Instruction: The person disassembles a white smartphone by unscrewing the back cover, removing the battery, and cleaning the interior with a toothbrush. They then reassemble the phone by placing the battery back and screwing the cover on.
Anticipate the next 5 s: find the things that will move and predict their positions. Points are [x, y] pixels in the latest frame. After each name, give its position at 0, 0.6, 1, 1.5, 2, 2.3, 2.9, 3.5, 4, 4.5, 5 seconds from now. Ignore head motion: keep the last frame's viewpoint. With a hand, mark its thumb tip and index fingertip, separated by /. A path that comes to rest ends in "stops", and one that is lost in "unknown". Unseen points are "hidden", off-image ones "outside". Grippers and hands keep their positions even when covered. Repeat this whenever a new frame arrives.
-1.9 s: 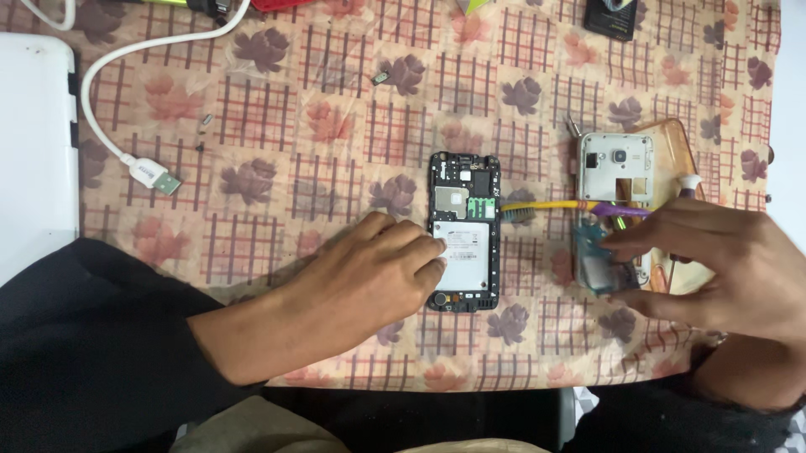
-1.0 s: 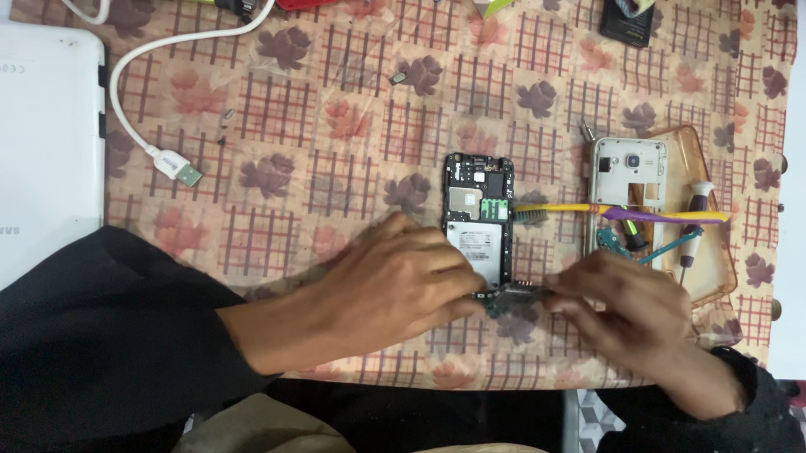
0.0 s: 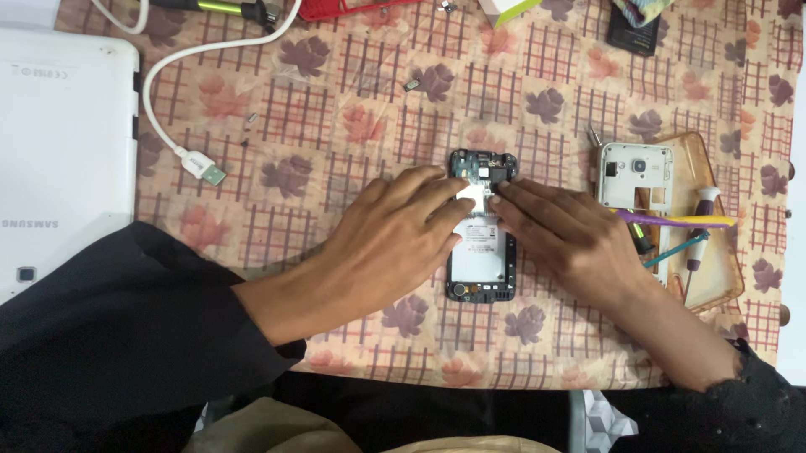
narrow L-shaped blue circuit board: [652, 262] [652, 262] [652, 262] [652, 262] [652, 262] [652, 262] [652, 262] [629, 257] [649, 230] [524, 277] [493, 273]
yellow and purple toothbrush: [630, 218] [630, 218] [599, 182] [692, 159] [610, 173] [557, 195] [600, 213] [623, 223] stops
left hand: [451, 238]/[457, 199] [457, 263]/[460, 199] [457, 277]/[464, 206] [454, 284]/[467, 212] [456, 273]/[454, 208] [454, 279]/[447, 208] [454, 280]/[449, 208] [455, 278]/[453, 211] [456, 279]/[449, 211] [456, 276]/[453, 211] [447, 267]/[461, 257]
right hand: [508, 224]/[497, 205] [549, 238]/[551, 184] [601, 195]/[590, 178] [666, 183]/[683, 125] [633, 186]/[588, 169] [573, 203]/[546, 190] [632, 204]/[613, 201] [645, 263]/[636, 250] [653, 254]/[659, 247] [569, 267]/[551, 271] [517, 285]/[501, 268]

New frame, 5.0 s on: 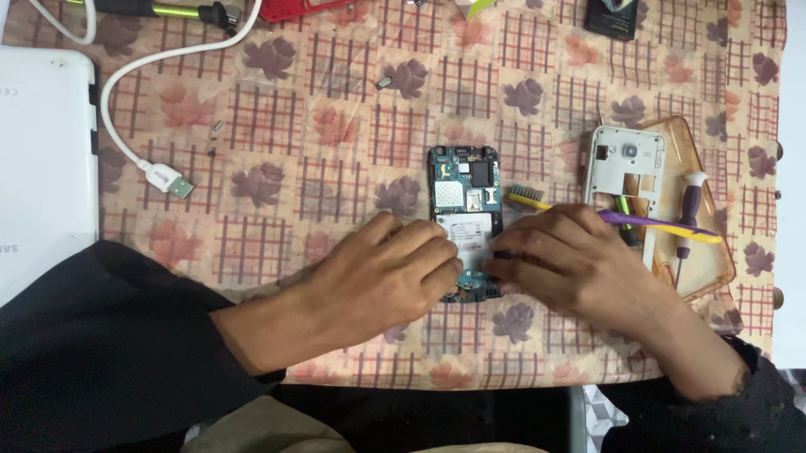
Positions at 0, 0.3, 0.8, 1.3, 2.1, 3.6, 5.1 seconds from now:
narrow L-shaped blue circuit board: [476, 279] [479, 296] [472, 302] [477, 295] [474, 295] [479, 287] [487, 295]
yellow and purple toothbrush: [613, 218] [613, 218] [613, 218] [613, 218] [613, 218] [613, 218] [683, 152]
left hand: [434, 270]/[448, 260] [459, 303]/[449, 278] [436, 285]/[448, 281] [437, 282]/[445, 278] [436, 279]/[447, 274] [445, 301]/[420, 296] [444, 317]/[435, 268]
right hand: [507, 285]/[489, 269] [495, 309]/[489, 287] [514, 302]/[495, 304] [520, 301]/[504, 300] [518, 302]/[502, 300] [516, 304]/[486, 299] [619, 188]/[654, 131]

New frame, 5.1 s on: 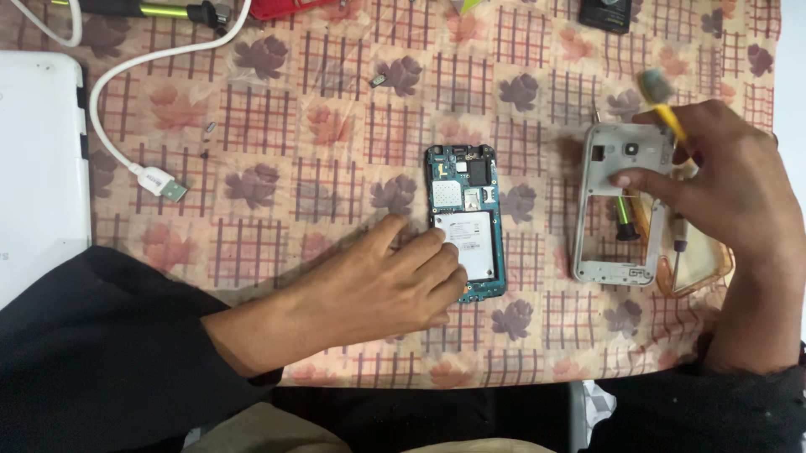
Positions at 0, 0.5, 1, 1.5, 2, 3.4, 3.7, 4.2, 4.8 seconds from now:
opened smartphone body: [465, 223] [481, 262] [481, 276] [482, 280] [478, 283] [477, 292] [466, 304] [489, 319] [498, 342]
blue main circuit board: [462, 182] [477, 221] hidden hidden hidden hidden hidden hidden hidden
narrow L-shaped blue circuit board: [491, 288] [499, 329] [509, 308] hidden hidden hidden hidden hidden hidden
yellow and purple toothbrush: [686, 142] [668, 167] [539, 228] [573, 207] [613, 188] stops
white phone back frame: [622, 204] [561, 211] [492, 270] [484, 276] [479, 280] [477, 290] [466, 300] [492, 314] [500, 334]
left hand: [449, 310]/[439, 261] [448, 312]/[437, 306] [446, 363]/[466, 276] [449, 376]/[445, 278] [472, 377]/[429, 328] [457, 310]/[465, 214] [447, 278]/[446, 212] [467, 308]/[473, 230] [476, 322]/[472, 295]
right hand: [622, 180]/[657, 122] [636, 165]/[622, 144] [502, 239]/[505, 190] [558, 202]/[550, 175] [533, 214]/[530, 202] [495, 392]/[490, 353] [503, 394]/[496, 365] [583, 299]/[558, 248] [532, 321]/[522, 292]

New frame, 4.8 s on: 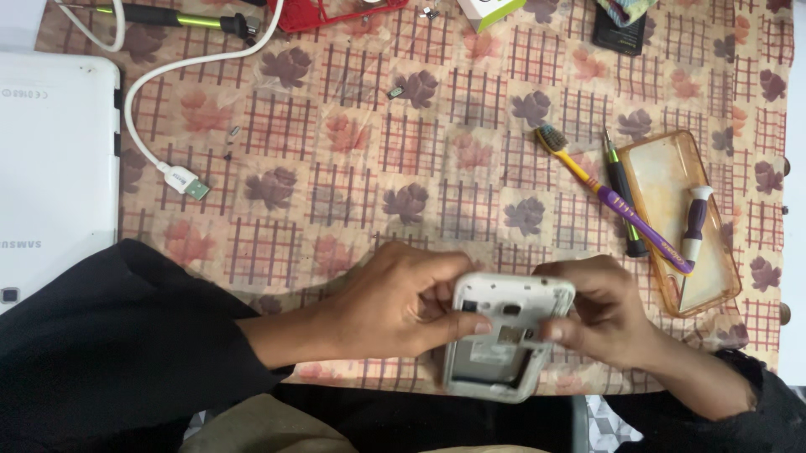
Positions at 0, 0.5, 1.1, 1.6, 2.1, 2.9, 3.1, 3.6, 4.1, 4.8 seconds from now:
opened smartphone body: [500, 347] [491, 288] [538, 237] [535, 214] [499, 235] stops
white phone back frame: [502, 340] [491, 277] [546, 228] [536, 211] [499, 232] stops
green and black screwdriver: [622, 191] [622, 191] [622, 191] [622, 191] [622, 191] [622, 191] [622, 193] [631, 196] [634, 208] [749, 243]
left hand: [479, 327]/[476, 302] [469, 286]/[482, 242] [474, 305]/[469, 290] [441, 222]/[447, 209] [359, 140]/[366, 140] [320, 191]/[333, 180] [320, 185]/[332, 179] [371, 214]/[405, 195] [383, 209]/[417, 201] [405, 232]/[434, 220]
right hand: [534, 329]/[525, 301] [517, 316]/[507, 300] [539, 301]/[532, 261] [535, 292]/[562, 179] [531, 283]/[545, 196] [614, 181]/[645, 181] [622, 176]/[642, 177] [614, 176]/[629, 162] [603, 176]/[624, 172] [731, 186]/[746, 175]

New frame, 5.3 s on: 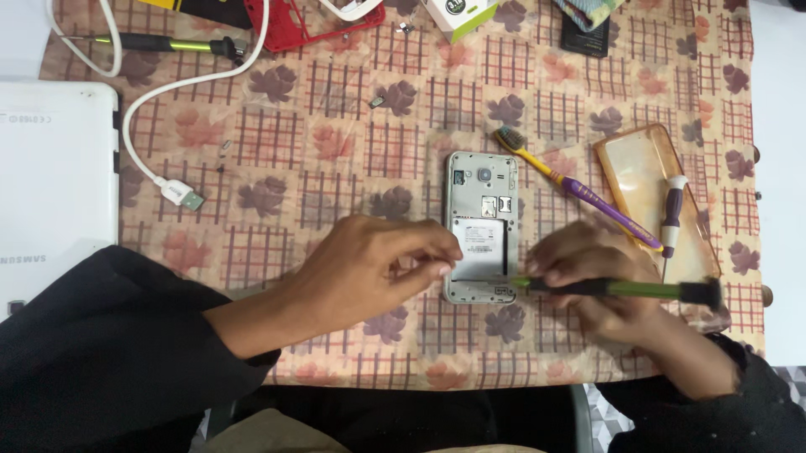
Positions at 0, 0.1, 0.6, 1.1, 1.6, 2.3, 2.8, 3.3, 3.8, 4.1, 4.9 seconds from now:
green and black screwdriver: [604, 288] [597, 287] [611, 320] [595, 343] [592, 351] [597, 362] [603, 368] [599, 368] [596, 348] [575, 326] [546, 311]
left hand: [440, 267]/[451, 255] [447, 272]/[459, 257] [461, 298]/[471, 282] [457, 300]/[482, 283] [456, 302]/[481, 283] [460, 319]/[491, 296] [462, 321]/[493, 293] [460, 321]/[496, 295] [458, 287]/[477, 258] [440, 254]/[452, 232] [438, 253]/[450, 229]
right hand: [556, 291]/[555, 275] [557, 297]/[576, 256] [556, 326]/[562, 290] [623, 362]/[552, 309] [594, 362]/[540, 314] [550, 369]/[544, 324] [595, 373]/[558, 328] [587, 379]/[550, 331] [553, 357]/[552, 316] [615, 350]/[539, 308] [527, 322]/[556, 325]

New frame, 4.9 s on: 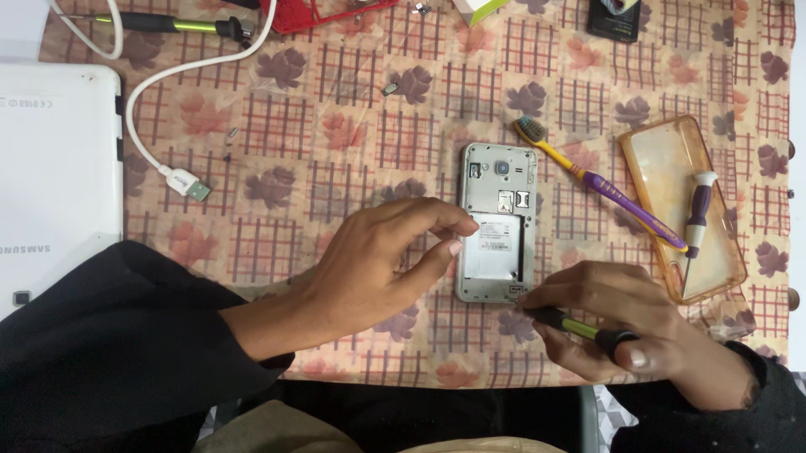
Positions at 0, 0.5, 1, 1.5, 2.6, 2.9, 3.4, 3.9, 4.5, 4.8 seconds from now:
green and black screwdriver: [570, 325] [567, 310] [573, 324] [571, 332] [566, 311] [562, 317] [560, 305] [556, 334] [558, 328] [560, 310]
left hand: [452, 252]/[466, 228] [394, 264]/[406, 246] [335, 204]/[356, 214] [335, 225]/[361, 217] [386, 224]/[429, 210] [392, 228]/[427, 214] [385, 237]/[431, 220] [386, 241]/[429, 232] [428, 268]/[447, 260] [435, 273]/[452, 269]
right hand: [544, 328]/[579, 338] [557, 326]/[596, 312] [593, 346]/[587, 321] [590, 339]/[569, 318] [546, 336]/[593, 307] [544, 340]/[570, 316] [554, 333]/[592, 304] [581, 352]/[526, 314] [602, 355]/[528, 321] [531, 334]/[562, 301]

